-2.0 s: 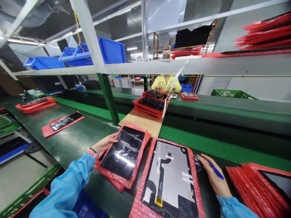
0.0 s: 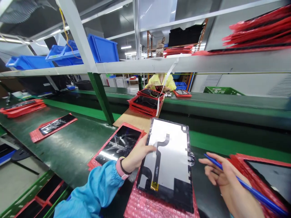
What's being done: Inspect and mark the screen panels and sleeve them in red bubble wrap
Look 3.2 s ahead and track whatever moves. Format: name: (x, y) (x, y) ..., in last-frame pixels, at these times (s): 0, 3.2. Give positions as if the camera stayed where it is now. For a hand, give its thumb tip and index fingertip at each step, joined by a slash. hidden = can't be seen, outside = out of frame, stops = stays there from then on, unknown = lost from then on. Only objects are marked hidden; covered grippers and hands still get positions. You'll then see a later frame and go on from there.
blue pen: (243, 183) (217, 175)
black screen panel: (167, 162) (162, 124)
left hand: (158, 150)/(159, 135) (128, 121)/(130, 121)
right hand: (222, 161)/(209, 155) (190, 159)/(188, 142)

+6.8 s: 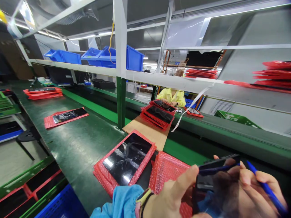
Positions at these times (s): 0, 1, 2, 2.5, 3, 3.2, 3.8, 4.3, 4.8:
blue pen: (267, 190) hidden (241, 206) (219, 204) (226, 203) (221, 196) (227, 202) (229, 204) outside
black screen panel: (218, 191) (211, 189) (196, 215) (184, 217) (183, 214) (183, 213) (177, 202) (134, 165) (127, 157)
red bubble wrap sleeve: (169, 174) (169, 174) (169, 174) outside (187, 216) (187, 214) (179, 208) (134, 168) (129, 160)
left hand: outside/(198, 167) (183, 156)/(181, 140) (160, 168)/(161, 157) (162, 180)/(159, 172) (164, 173)/(159, 168) (167, 173)/(159, 172) (166, 160)/(160, 161) (136, 145)/(139, 139) (131, 133)/(132, 132)

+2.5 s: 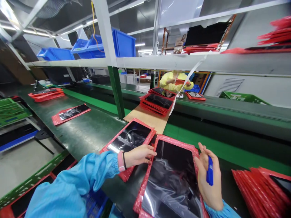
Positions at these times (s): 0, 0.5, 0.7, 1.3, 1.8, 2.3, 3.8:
blue pen: (210, 171) (221, 172) (217, 167) (222, 171) (223, 173) (244, 191) (235, 207)
black screen panel: (173, 180) (176, 180) (176, 179) (170, 171) (134, 147) (129, 141) (132, 138)
red bubble wrap sleeve: (172, 180) (177, 180) (177, 178) (170, 174) (133, 149) (130, 144) (133, 140)
left hand: (159, 156)/(156, 150) (161, 151)/(157, 148) (164, 151)/(157, 151) (162, 140)/(157, 141) (134, 130)/(138, 125) (130, 121)/(131, 120) (177, 167)/(178, 159)
right hand: (195, 158)/(202, 152) (208, 160)/(209, 158) (205, 156)/(205, 157) (209, 158)/(208, 157) (210, 159)/(209, 158) (227, 164)/(210, 155) (199, 178)/(202, 191)

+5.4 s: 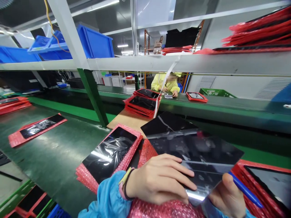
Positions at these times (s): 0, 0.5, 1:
black screen panel: (191, 151) (200, 156) (173, 137)
left hand: (189, 200)/(189, 206) (152, 133)/(151, 136) (135, 128)/(136, 127)

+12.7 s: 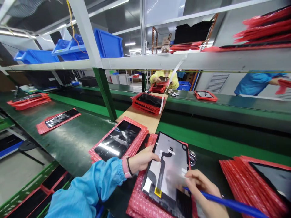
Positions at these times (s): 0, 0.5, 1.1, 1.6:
blue pen: (226, 203) (235, 189) (248, 171) (242, 168)
black screen panel: (167, 173) (175, 152) (174, 140) (176, 140)
left hand: (162, 163)/(166, 152) (162, 132)/(161, 122) (160, 128)/(158, 116) (164, 129)/(162, 117)

